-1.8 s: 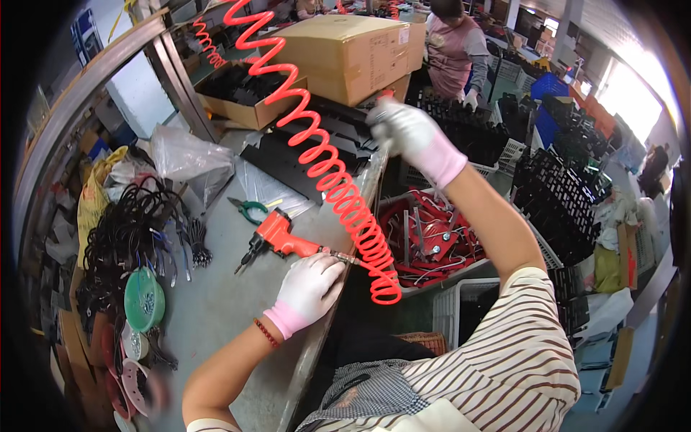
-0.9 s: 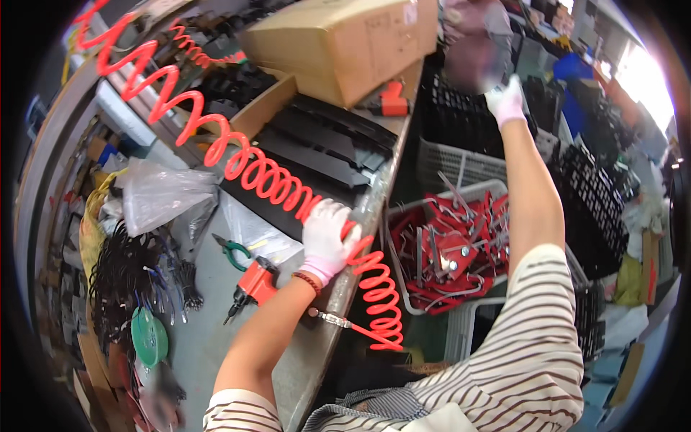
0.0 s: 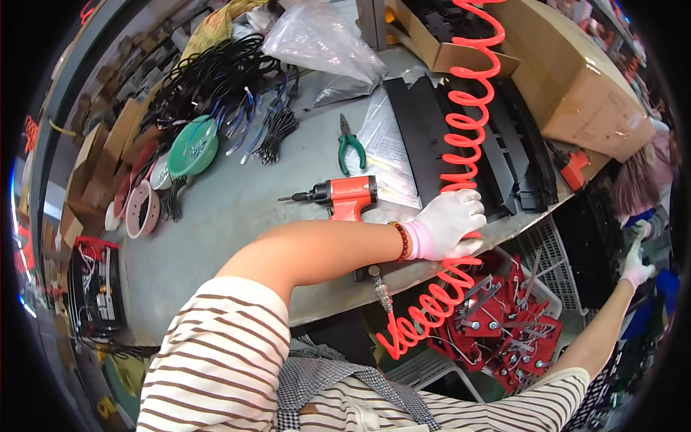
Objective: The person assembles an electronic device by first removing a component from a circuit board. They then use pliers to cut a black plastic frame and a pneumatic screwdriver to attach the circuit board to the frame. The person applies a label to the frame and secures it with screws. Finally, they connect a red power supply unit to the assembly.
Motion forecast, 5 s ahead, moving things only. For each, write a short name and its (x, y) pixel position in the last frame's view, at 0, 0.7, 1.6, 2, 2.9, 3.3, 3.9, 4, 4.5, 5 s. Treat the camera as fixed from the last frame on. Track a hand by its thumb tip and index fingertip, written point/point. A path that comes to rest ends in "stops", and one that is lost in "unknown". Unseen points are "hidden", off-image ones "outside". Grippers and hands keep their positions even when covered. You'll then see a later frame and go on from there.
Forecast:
green circuit board with heat sinks: hidden hidden hidden hidden outside outside outside outside (157, 400) (157, 303)
red coiled air hose: (462, 173) (470, 171) (460, 169) (459, 176) hidden hidden hidden hidden (418, 255) (418, 255)
left hand: (475, 244)/(480, 224) (467, 236)/(478, 218) (468, 235)/(478, 218) (478, 237)/(481, 219) (217, 372)/(211, 368) (191, 431)/outside outside outside (146, 421)/(144, 413) (153, 331)/(138, 315)
right hand: (654, 259)/(649, 241) (654, 249)/(641, 226) (589, 271)/(579, 261) (514, 324)/(502, 306) (191, 317)/(176, 301) (172, 320)/(162, 315) unknown

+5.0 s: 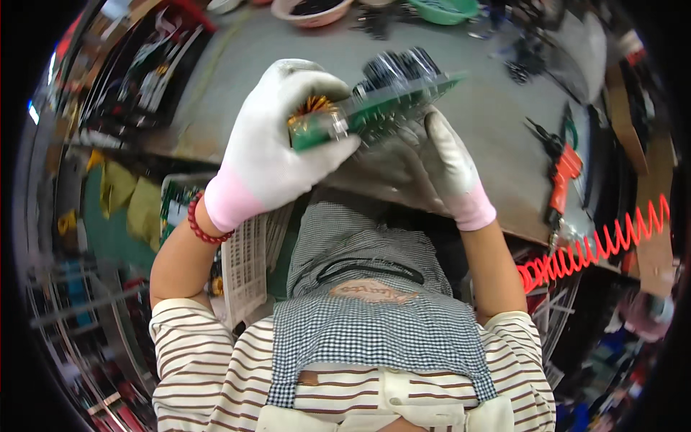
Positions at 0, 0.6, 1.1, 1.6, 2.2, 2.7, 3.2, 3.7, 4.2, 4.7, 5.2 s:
green circuit board with heat sinks: (378, 102) (412, 107) (414, 102) (406, 93) (400, 128) (432, 100) (438, 95) (436, 110) (428, 68) (421, 61) (404, 68)
bundle of short black wires: (378, 22) (378, 22) (378, 22) (378, 22) (371, 26) (377, 17) (405, 22) (398, 30) (414, 31) stops
left hand: (344, 136)/(341, 95) (411, 180)/(437, 141) (404, 150)/(423, 126) (370, 115)/(352, 43) (352, 145)/(349, 71) (404, 121)/(390, 72) (412, 119)/(387, 68) (403, 142)/(384, 69) (413, 94)/(381, 53) (401, 94)/(378, 47) (403, 81)/(395, 43)
right hand: (437, 113)/(406, 98) (484, 116)/(457, 109) (488, 100)/(464, 93) (479, 78)/(461, 61) (390, 26)/(379, 19) outside outside (405, 34)/(398, 25) outside (451, 19)/(445, 16) (422, 67)/(416, 59)

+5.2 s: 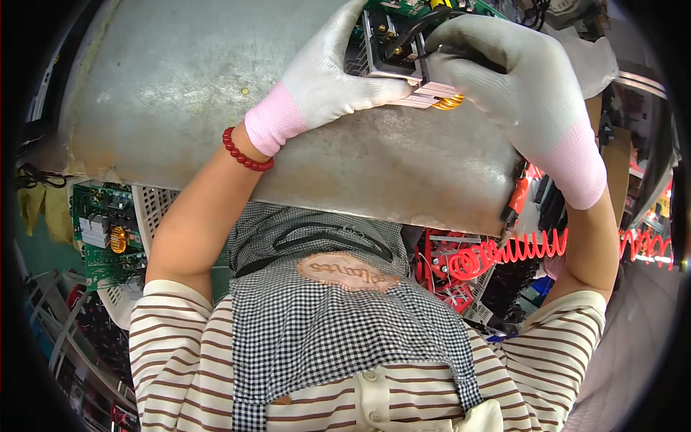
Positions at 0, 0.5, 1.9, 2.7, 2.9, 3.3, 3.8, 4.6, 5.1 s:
green circuit board with heat sinks: (412, 49) (418, 52) (409, 47) (460, 43) (461, 43) (438, 42) (421, 52) (412, 53) (415, 59)
short black wire: hidden (449, 63) hidden (431, 94) (433, 96) (486, 93) (502, 84) (501, 85) (506, 99)
left hand: (429, 90)/(404, 3) (426, 92)/(404, 5) (440, 85)/outside (408, 93)/(364, 8) (411, 91)/(370, 6) (420, 100)/(386, 7) (425, 101)/(399, 9) (423, 97)/outside (420, 96)/(400, 17)
right hand: (454, 67)/(442, 46) (461, 57)/(463, 44) (431, 70)/(426, 53) (526, 106)/(501, 92) (536, 104)/(506, 99) outside (436, 7)/(426, 4) (441, 20)/(470, 46) (461, 36)/(420, 3)

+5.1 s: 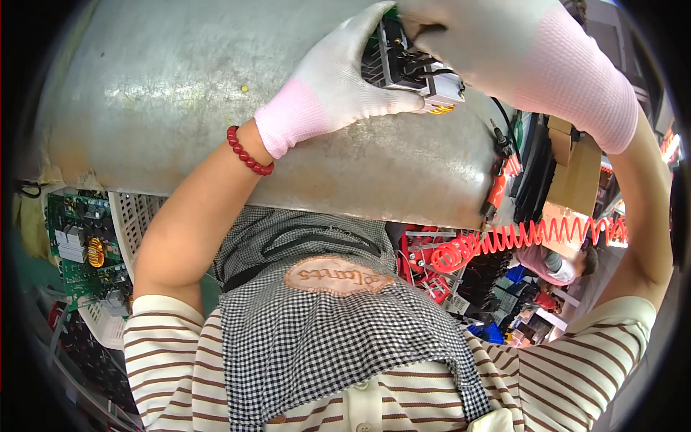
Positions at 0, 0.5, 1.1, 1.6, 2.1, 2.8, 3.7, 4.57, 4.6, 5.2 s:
green circuit board with heat sinks: (416, 65) (410, 65) (447, 60) (452, 73) (470, 120) (445, 113) (438, 112) stops
long black frame panel with tabs: hidden hidden hidden hidden (555, 189) (531, 159) (559, 173) (329, 93) (325, 91) (512, 79)
left hand: (420, 101)/(402, 22) (420, 104)/(405, 38) (419, 108)/(393, 17) (318, 56)/(320, 46) (354, 75)/(368, 65) (388, 90)/(403, 78) (454, 125)/(439, 49) (289, 32)/(298, 34) (287, 36)/(297, 37) (409, 71)/(405, 71)
right hand: (465, 48)/(432, 14) (459, 66)/(437, 40) (587, 50)/(573, 29) (424, 121)/(458, 83) (432, 184)/(468, 130) (507, 161)/(511, 167) (553, 169)/(546, 163) (526, 156)/(530, 153) (527, 159)/(532, 157) (509, 116)/(510, 121)

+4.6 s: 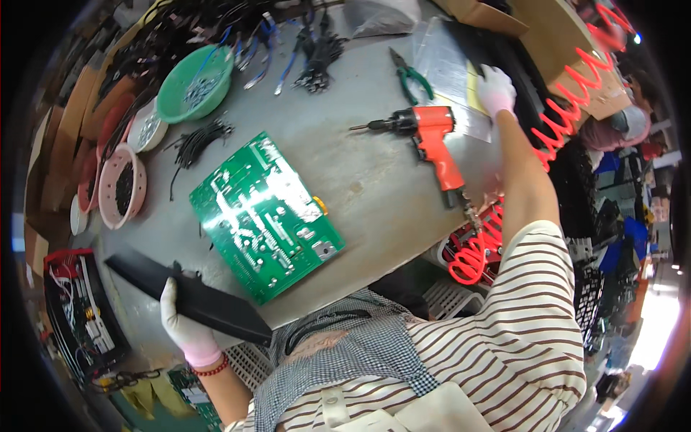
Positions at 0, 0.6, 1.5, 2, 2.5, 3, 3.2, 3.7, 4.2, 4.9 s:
long black frame panel with tabs: (191, 296) (162, 283) (202, 346) (202, 354) (201, 354) (204, 373) (204, 361) (196, 304) (223, 269) (220, 274)
green-handled pliers: (408, 73) (411, 65) (292, 320) (275, 321) (271, 322) (255, 371) (247, 361) (335, 156) (292, 156) (319, 164)
left hand: (167, 283)/(176, 270) (188, 268)/(197, 257) (195, 310)/(202, 297) (196, 326)/(202, 308) (192, 330)/(198, 310) (179, 319)/(204, 339) (181, 318)/(202, 323) (190, 289)/(205, 294) (218, 258)/(230, 253) (177, 236)/(173, 230)
right hand: (481, 76)/(484, 67) (412, 69)/(423, 68) (310, 333)/(304, 315) (296, 329)/(287, 295) (293, 327)/(285, 300) (274, 402)/(279, 396) (270, 390)/(279, 388) (338, 165)/(350, 156) (318, 169)/(320, 153) (434, 148)/(448, 123)

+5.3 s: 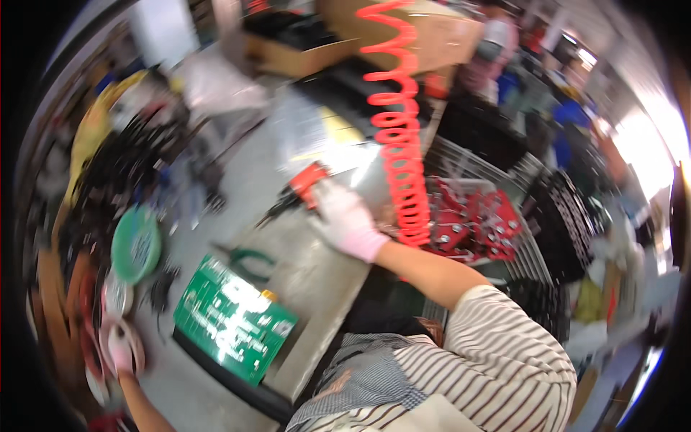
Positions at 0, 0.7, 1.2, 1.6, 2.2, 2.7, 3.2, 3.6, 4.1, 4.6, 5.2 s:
green circuit board with heat sinks: (232, 320) (232, 320) (232, 320) (232, 320) (232, 320) (232, 320) (232, 320) (247, 326) stops
long black frame panel with tabs: (229, 380) (229, 380) (229, 380) (229, 380) (229, 380) (229, 380) (229, 380) (240, 375) (239, 371) (244, 364) (245, 362)
red pneumatic screwdriver: (308, 186) (319, 186) (337, 192) (407, 304) (368, 330) (331, 314) (282, 292) (214, 281) (222, 274) (212, 248) (188, 258)
red coiled air hose: (399, 146) (399, 146) (411, 155) (384, 231) (387, 227) (375, 216) (389, 240) (349, 245) (359, 243) (385, 290) (349, 252)
small black screw: hidden hidden hidden hidden (286, 399) (257, 388) (232, 323) (180, 301) (189, 298) (200, 292) (197, 306)
left hand: (117, 317)/(122, 315) (103, 331)/(108, 329) (197, 415)/(200, 404) (282, 398)/(279, 382) (277, 407)/(277, 386) (252, 392)/(252, 381) (203, 366)/(204, 359) (207, 364)/(205, 363) (207, 356)/(219, 352) (212, 351)/(221, 343) (210, 350)/(223, 342)
right hand: (322, 216)/(327, 186) (321, 218)/(331, 189) (336, 214)/(335, 214) (411, 329)/(368, 312) (387, 348)/(345, 329) (358, 344)/(330, 335) (303, 310)/(302, 297) (231, 277)/(233, 279) (239, 277)/(241, 273) (234, 254)/(253, 250) (224, 273)/(243, 259)

